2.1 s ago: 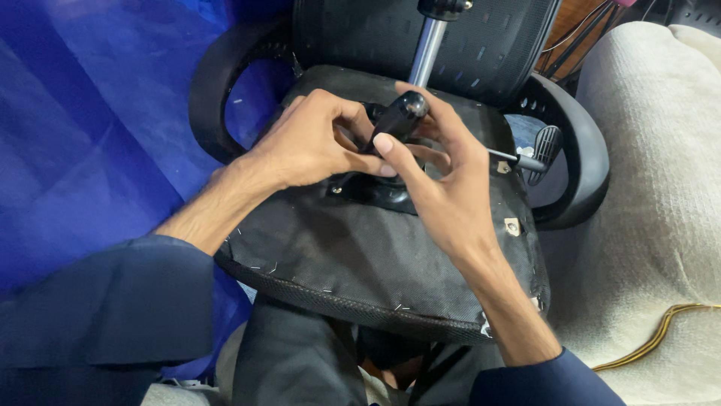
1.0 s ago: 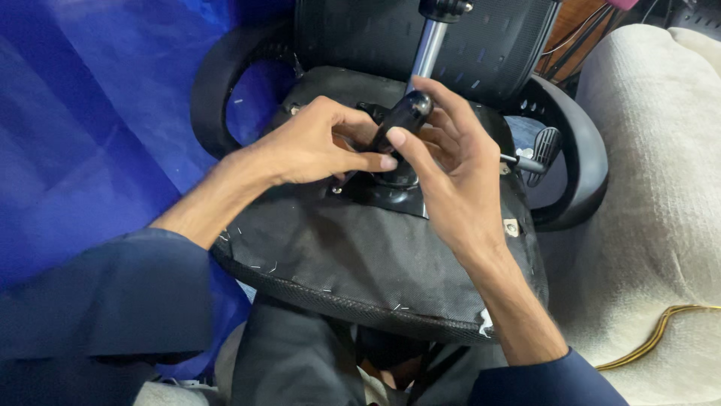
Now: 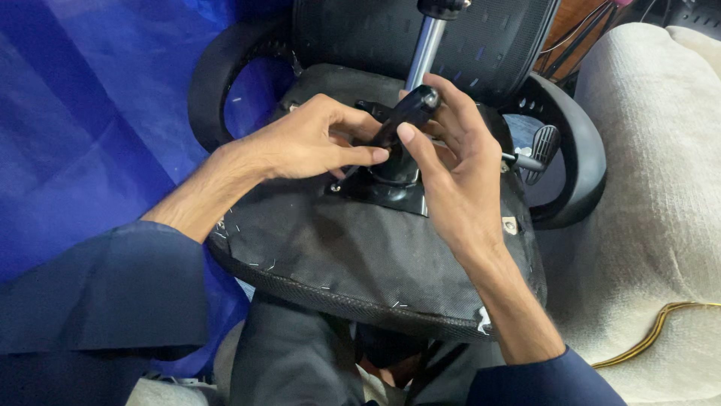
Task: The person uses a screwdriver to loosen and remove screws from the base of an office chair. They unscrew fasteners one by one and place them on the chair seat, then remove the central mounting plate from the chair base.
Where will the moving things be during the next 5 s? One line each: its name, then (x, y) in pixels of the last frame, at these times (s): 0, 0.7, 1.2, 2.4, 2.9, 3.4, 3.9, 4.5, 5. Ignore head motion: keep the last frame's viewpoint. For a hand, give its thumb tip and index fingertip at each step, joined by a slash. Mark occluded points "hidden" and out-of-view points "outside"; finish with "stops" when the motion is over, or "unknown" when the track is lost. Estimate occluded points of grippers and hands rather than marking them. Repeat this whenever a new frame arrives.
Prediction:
black-handled screwdriver: (395, 124) (394, 128) (390, 121) (388, 123) (391, 118) (395, 115) (387, 121) (403, 110) (402, 110)
left hand: (386, 158)/(391, 139) (382, 171)/(369, 146) (381, 169)/(370, 141) (386, 157)/(394, 137) (386, 153)/(385, 141) (386, 152)/(386, 134) (387, 162)/(378, 147) (381, 147)/(394, 124) (321, 186)/(326, 172)
right hand: (401, 127)/(425, 71) (384, 139)/(400, 78) (385, 138)/(404, 82) (404, 121)/(415, 63) (406, 125)/(416, 66) (409, 125)/(424, 75) (394, 135)/(405, 76) (417, 118)/(436, 66) (425, 104)/(446, 55)

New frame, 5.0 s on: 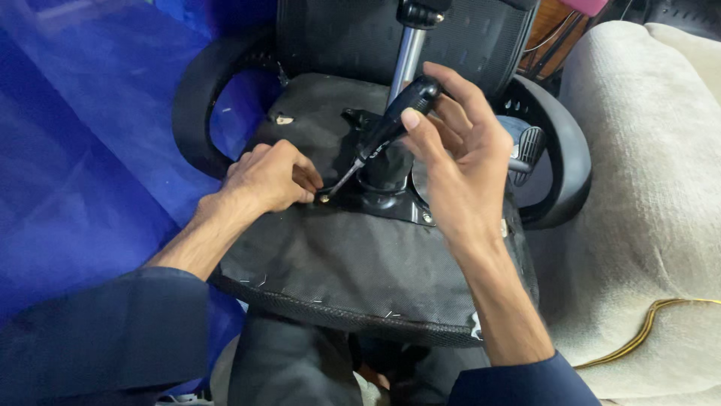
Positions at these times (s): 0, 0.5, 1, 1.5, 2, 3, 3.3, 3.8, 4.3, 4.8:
black-handled screwdriver: (388, 126) (377, 129) (368, 127) (364, 121) (366, 123) (376, 121) (367, 118) stops
left hand: (313, 198)/(318, 184) (324, 199)/(323, 191) (325, 198)/(323, 193) (351, 168)/(361, 127) (365, 165)/(360, 140) (371, 158)/(357, 138) (362, 149)/(373, 132) (363, 157)/(370, 142) (364, 148)/(368, 124) (366, 160)/(367, 145)
right hand: (410, 120)/(429, 71) (395, 122)/(412, 73) (385, 124)/(394, 67) (390, 109)/(398, 53) (381, 111)/(398, 68) (369, 128)/(377, 78) (378, 119)/(384, 70) (365, 127)/(378, 79) (369, 119)/(381, 80) (364, 123)/(377, 69)

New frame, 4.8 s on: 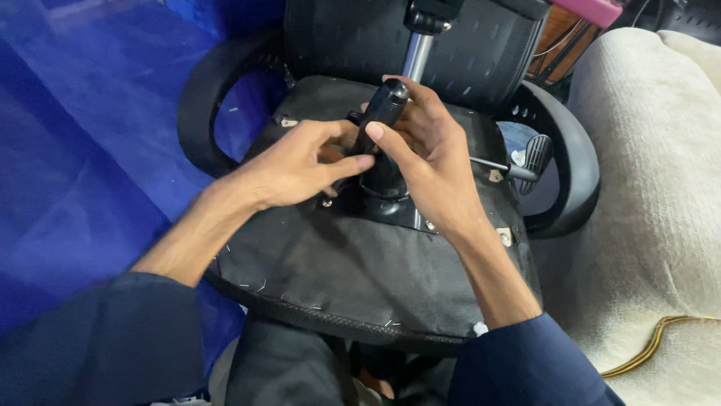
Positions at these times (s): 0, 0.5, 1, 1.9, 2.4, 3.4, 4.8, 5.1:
left hand: (372, 164)/(373, 148) (364, 166)/(362, 153) (364, 173)/(363, 150) (368, 171)/(364, 155) (374, 167)/(370, 163) (367, 174)/(353, 161) (362, 166)/(360, 149) (369, 168)/(376, 149)
right hand: (371, 128)/(385, 74) (375, 130)/(384, 80) (378, 128)/(387, 83) (378, 135)/(396, 76) (379, 125)/(387, 84) (375, 131)/(378, 76) (381, 141)/(395, 77) (390, 135)/(405, 72)

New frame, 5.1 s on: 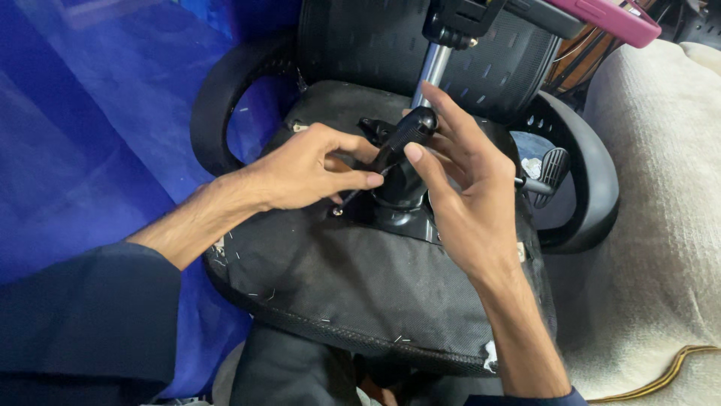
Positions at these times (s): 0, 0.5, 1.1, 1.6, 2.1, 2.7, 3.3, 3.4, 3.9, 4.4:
left hand: (385, 183)/(393, 163) (387, 188)/(382, 175) (379, 193)/(364, 167) (382, 193)/(361, 171) (378, 191)/(358, 172) (383, 176)/(381, 163) (383, 171)/(392, 154) (374, 175)/(368, 167) (385, 176)/(371, 169) (378, 180)/(365, 162)
right hand: (410, 152)/(429, 87) (404, 152)/(417, 87) (386, 162)/(401, 105) (380, 158)/(393, 95) (379, 155)/(386, 102) (390, 151)/(407, 95) (396, 140)/(402, 95) (386, 146)/(397, 92) (380, 146)/(392, 97) (379, 152)/(390, 106)

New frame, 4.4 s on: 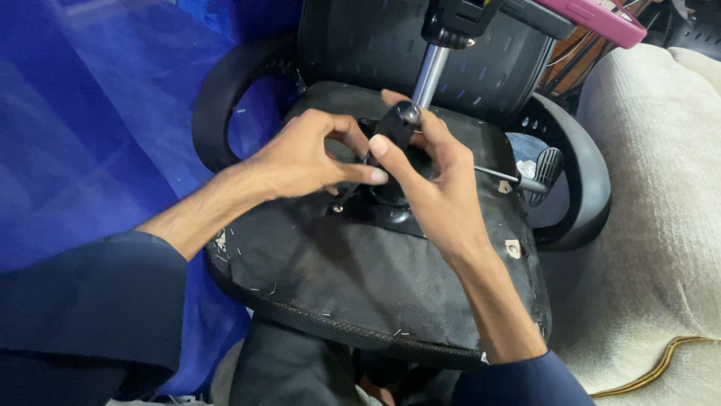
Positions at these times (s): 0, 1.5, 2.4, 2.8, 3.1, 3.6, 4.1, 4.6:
left hand: (377, 177)/(364, 161) (384, 175)/(369, 169) (385, 176)/(374, 162) (386, 182)/(367, 162) (385, 171)/(371, 159) (379, 184)/(370, 160) (377, 182)/(370, 155) (391, 183)/(369, 159)
right hand: (379, 150)/(390, 105) (383, 145)/(398, 101) (387, 144)/(403, 91) (385, 144)/(397, 93) (394, 136)/(406, 80) (385, 142)/(400, 89) (388, 145)/(404, 93) (394, 152)/(410, 95)

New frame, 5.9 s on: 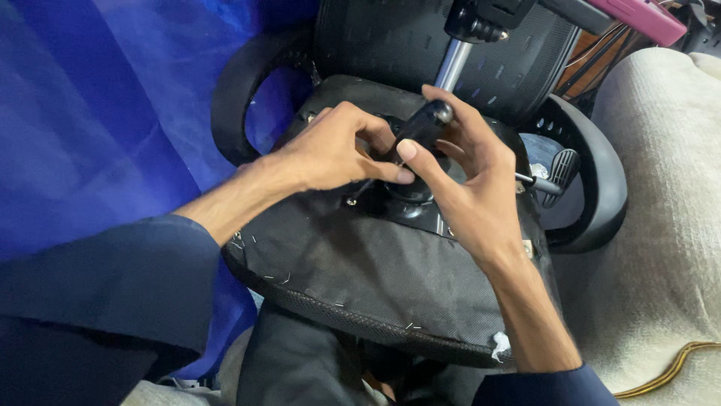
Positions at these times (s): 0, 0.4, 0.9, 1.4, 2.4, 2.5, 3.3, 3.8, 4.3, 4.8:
left hand: (405, 180)/(379, 165) (408, 172)/(391, 164) (401, 169)/(390, 153) (399, 167)/(392, 148) (405, 180)/(387, 176) (407, 184)/(388, 170) (400, 180)/(400, 163) (402, 182)/(397, 158) (394, 169)/(399, 153) (398, 166)/(402, 149)
right hand: (406, 149)/(426, 90) (425, 142)/(433, 85) (430, 140)/(435, 82) (439, 138)/(439, 77) (430, 153)/(416, 100) (425, 157)/(415, 102) (429, 153)/(447, 97) (420, 142)/(452, 103) (431, 144)/(441, 95) (435, 142)/(445, 90)

